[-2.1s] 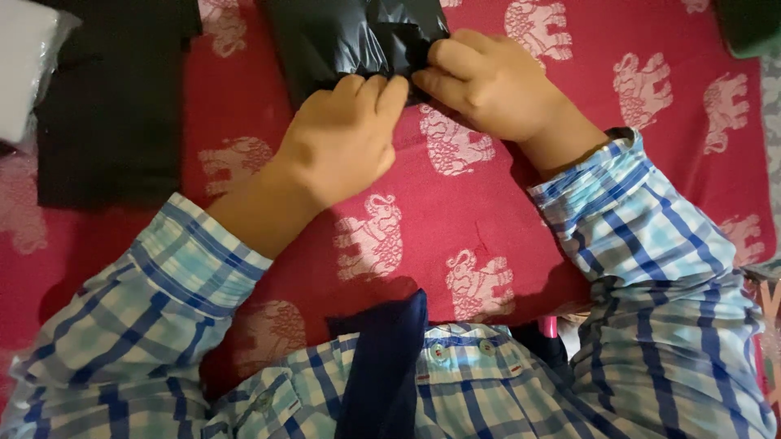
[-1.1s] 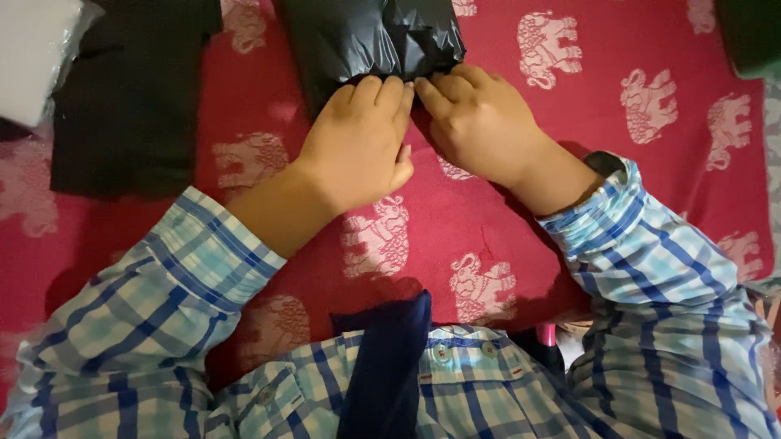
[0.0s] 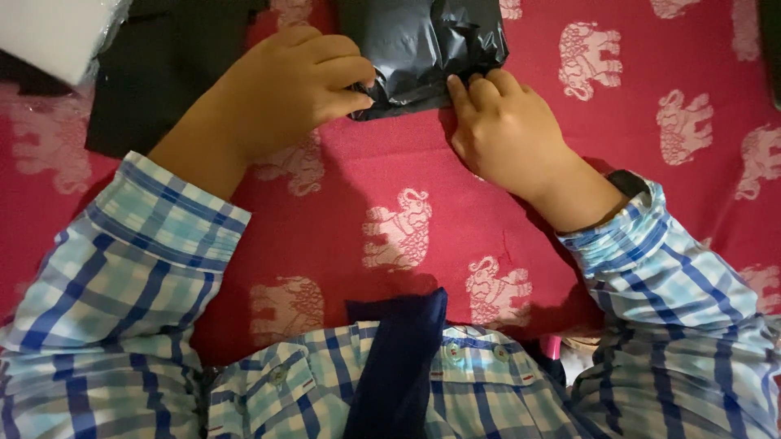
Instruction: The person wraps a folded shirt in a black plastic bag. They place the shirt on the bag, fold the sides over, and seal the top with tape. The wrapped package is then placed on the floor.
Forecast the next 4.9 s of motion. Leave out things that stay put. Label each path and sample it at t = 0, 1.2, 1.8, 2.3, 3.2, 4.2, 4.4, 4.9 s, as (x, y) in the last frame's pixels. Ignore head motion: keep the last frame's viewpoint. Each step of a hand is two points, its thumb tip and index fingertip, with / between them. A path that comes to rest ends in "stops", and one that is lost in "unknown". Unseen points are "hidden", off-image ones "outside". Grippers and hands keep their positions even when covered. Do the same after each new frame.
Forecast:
black plastic-wrapped package: (417, 37) (416, 36) (421, 37) (421, 37) (420, 31) (419, 22) stops
left hand: (341, 99)/(368, 98) (366, 86)/(384, 107) (365, 81)/(377, 104) (385, 86)/(380, 100) (382, 99)/(367, 107) (354, 67)/(361, 87) (349, 71)/(357, 87) (373, 92)/(395, 67)
right hand: (448, 120)/(449, 77) (451, 118)/(448, 73) (450, 117)/(450, 75) (449, 116)/(450, 74) (465, 110)/(449, 72) (464, 82)/(448, 64) (471, 77)/(451, 71) (462, 88)/(451, 85)

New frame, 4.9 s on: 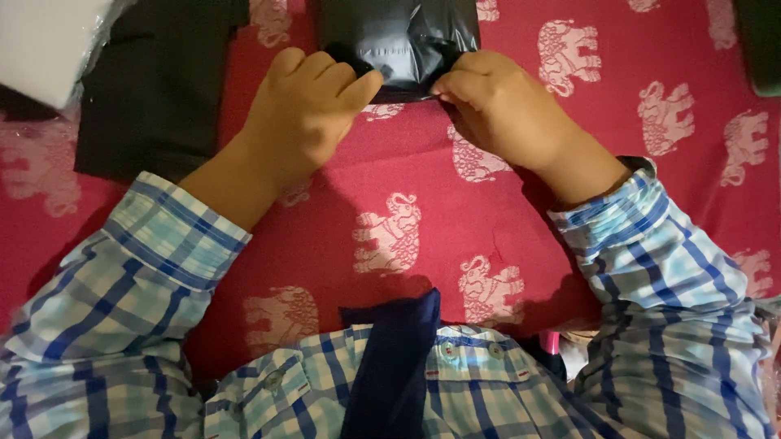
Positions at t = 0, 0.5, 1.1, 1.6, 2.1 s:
black plastic-wrapped package: (397, 33) (404, 33) (405, 35) (412, 35) (413, 32)
left hand: (356, 101)/(376, 76) (365, 90)/(355, 96) (364, 75)/(355, 87) (369, 88)/(385, 72) (342, 81)/(408, 71)
right hand: (444, 93)/(433, 91) (446, 92)/(434, 93) (451, 83)/(445, 65) (450, 82)/(442, 72) (451, 86)/(456, 56)

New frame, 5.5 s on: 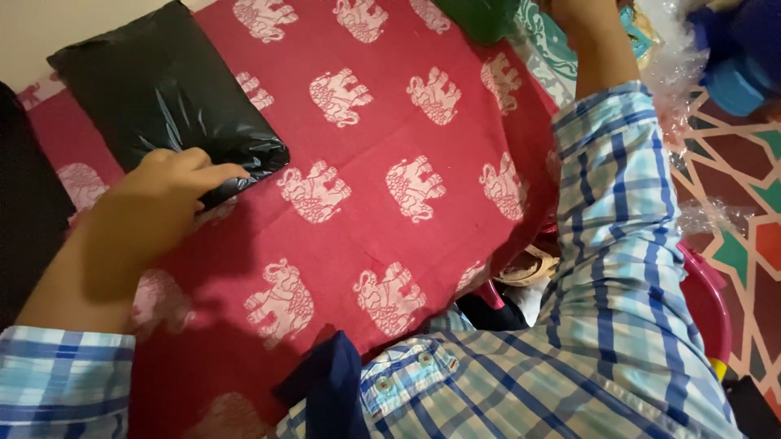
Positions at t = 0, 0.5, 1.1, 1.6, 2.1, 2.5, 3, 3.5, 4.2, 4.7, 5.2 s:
black plastic-wrapped package: (168, 100) (156, 106) (166, 119) (165, 129) (150, 136) (153, 139) (167, 140) (173, 135) (184, 134) (176, 132) (150, 124)
left hand: (181, 200)/(245, 181) (221, 205)/(236, 178) (174, 194)/(241, 173) (160, 184)/(243, 163) (168, 198)/(174, 176) (170, 190)/(163, 169) (176, 189)/(184, 171) (179, 185)/(203, 172) (182, 186)/(208, 172) (179, 189)/(207, 174) (149, 196)/(179, 173)

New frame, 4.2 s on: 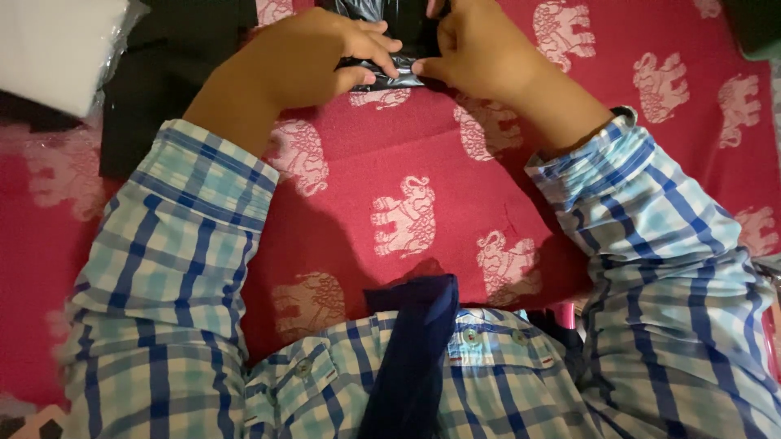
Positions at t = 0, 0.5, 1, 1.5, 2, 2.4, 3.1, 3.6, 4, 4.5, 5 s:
black plastic-wrapped package: (390, 24) (389, 19) outside outside outside (367, 56) (377, 58) (385, 69) (384, 66) (395, 77) (393, 73)
left hand: (367, 76)/(395, 72) (364, 77)/(393, 73) (343, 70)/(381, 60) (350, 1)/outside outside (342, 42)/outside (377, 102)/(358, 3) (385, 66)/outside (399, 98)/outside (399, 69)/outside (406, 133)/outside
right hand: (413, 67)/(457, 72) (428, 63)/(452, 26) (444, 40)/outside outside (471, 0)/outside (408, 100)/(383, 14) (400, 125)/(385, 8) (421, 38)/outside (418, 41)/outside (402, 51)/outside (393, 57)/(396, 2)

